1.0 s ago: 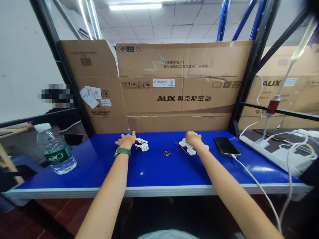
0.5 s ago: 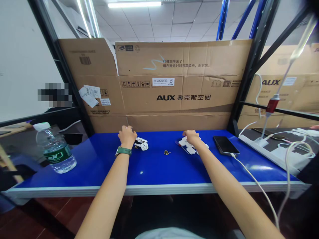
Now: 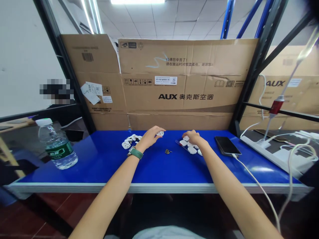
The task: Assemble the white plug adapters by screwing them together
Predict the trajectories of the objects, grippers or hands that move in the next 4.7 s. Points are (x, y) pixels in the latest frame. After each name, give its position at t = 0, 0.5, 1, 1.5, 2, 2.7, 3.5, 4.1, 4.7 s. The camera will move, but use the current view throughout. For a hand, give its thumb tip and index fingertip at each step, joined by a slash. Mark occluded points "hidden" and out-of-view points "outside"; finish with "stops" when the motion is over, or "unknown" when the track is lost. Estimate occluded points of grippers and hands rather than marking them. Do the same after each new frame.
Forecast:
white plug base with metal pins: (160, 133) (164, 137) (166, 138) (165, 135) (167, 136) (168, 136) (167, 138) (160, 141) (161, 141)
white plug cover: hidden (180, 128) (176, 127) (172, 132) (169, 136) (169, 136) (168, 137) (161, 143) (162, 143)
small dark screw: hidden hidden hidden hidden hidden hidden hidden (169, 150) (170, 141)
left hand: (161, 135)/(166, 131) (166, 141)/(169, 133) (169, 143)/(168, 135) (168, 140)/(167, 133) (169, 141)/(169, 134) (172, 140)/(170, 132) (167, 132)/(167, 134) (159, 138)/(158, 142) (161, 144)/(161, 141)

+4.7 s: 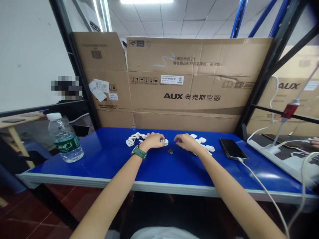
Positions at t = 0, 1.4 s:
left hand: (165, 143)/(165, 140) (173, 146)/(172, 142)

